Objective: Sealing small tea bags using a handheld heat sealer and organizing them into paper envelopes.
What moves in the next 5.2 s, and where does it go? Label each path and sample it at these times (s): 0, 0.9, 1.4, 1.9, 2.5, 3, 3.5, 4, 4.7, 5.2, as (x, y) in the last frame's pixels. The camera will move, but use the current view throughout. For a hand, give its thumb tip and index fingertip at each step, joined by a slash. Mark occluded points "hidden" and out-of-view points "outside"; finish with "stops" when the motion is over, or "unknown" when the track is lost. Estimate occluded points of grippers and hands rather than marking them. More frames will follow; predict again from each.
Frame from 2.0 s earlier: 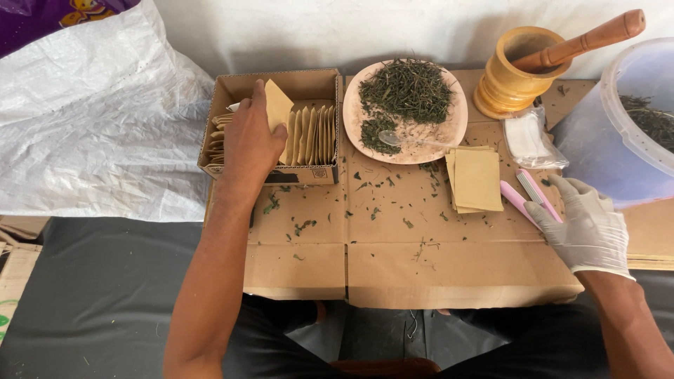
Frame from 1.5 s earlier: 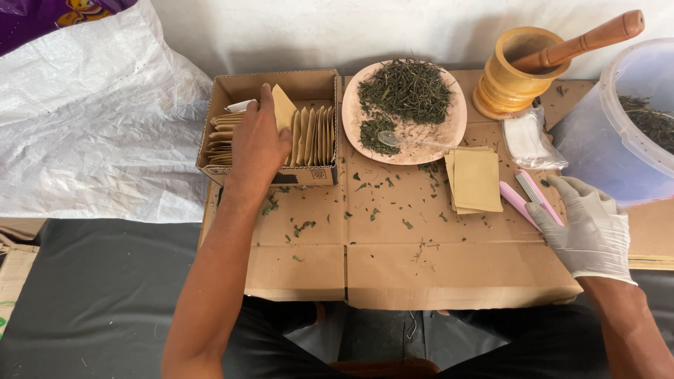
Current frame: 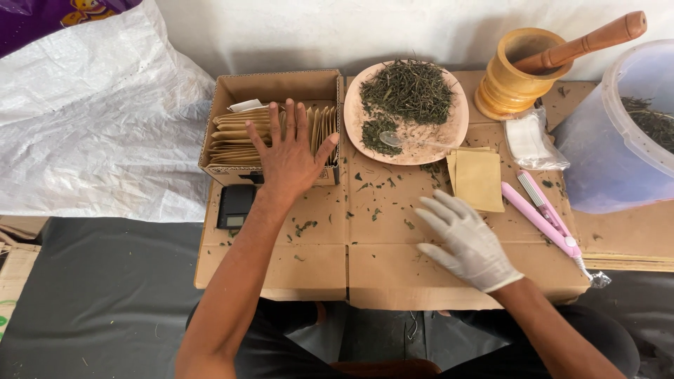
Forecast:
white tea bag with string: (244, 105) (244, 105) hidden hidden (261, 106) (256, 109) (251, 108) (254, 111) (248, 111) (239, 105)
left hand: (334, 139)/(301, 106) (244, 107)/(245, 104) (242, 108)/(251, 102) (251, 112)/(256, 103) (270, 114)/(270, 98) (269, 116)/(273, 107) (257, 117)/(269, 107) (258, 117)/(268, 105) (258, 115)/(262, 109) (251, 112)/(252, 104)
right hand: (417, 248)/(413, 213) (380, 225)/(377, 196) stops

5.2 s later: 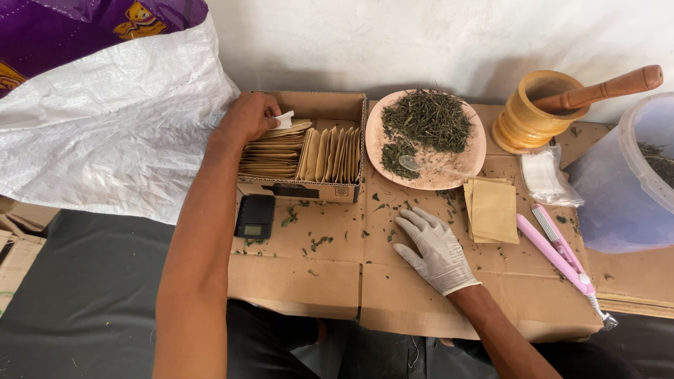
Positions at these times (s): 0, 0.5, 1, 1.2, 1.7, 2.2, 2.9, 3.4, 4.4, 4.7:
white tea bag with string: (283, 120) (287, 121) (293, 104) (323, 114) (417, 244) (429, 237) (402, 228) (398, 229) (443, 263) (432, 262)
pink handheld heat sealer: (557, 249) (557, 249) (557, 249) (557, 249) (557, 249) (557, 249) (557, 249) (551, 241) (471, 257) (453, 251)
left hand: (276, 126)/(279, 119) (267, 134)/(284, 104) (273, 101)/(292, 77) (310, 106)/(327, 70) (417, 223)/(445, 192) (428, 291)/(426, 254) (396, 230)/(394, 190) (391, 229)/(395, 192) (429, 258)/(451, 226) (419, 256)/(436, 222)
right hand: (395, 247)/(396, 217) (396, 246)/(396, 217) (397, 245)/(399, 218) (408, 236)/(407, 211) (415, 238)/(417, 234) (435, 232)/(438, 236) (525, 233)/(552, 220) (543, 256)/(559, 238) (459, 281)/(462, 243) (441, 268)/(442, 239)

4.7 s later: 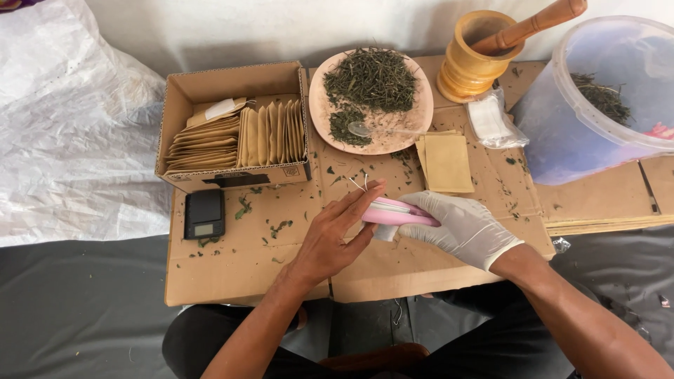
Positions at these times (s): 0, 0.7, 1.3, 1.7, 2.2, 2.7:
white tea bag with string: (385, 228) (365, 223) (357, 213) (351, 213) stops
pink handheld heat sealer: (401, 214) (368, 205) (354, 190) stops
left hand: (373, 225)/(383, 187) (360, 224)/(356, 178) (351, 215)/(349, 188) (343, 217)/(342, 192) (344, 215)/(343, 190) (343, 213)/(320, 155)
right hand: (397, 232)/(396, 202) (386, 220)/(381, 195) (372, 206)/(362, 189) (365, 207)/(356, 189) stops

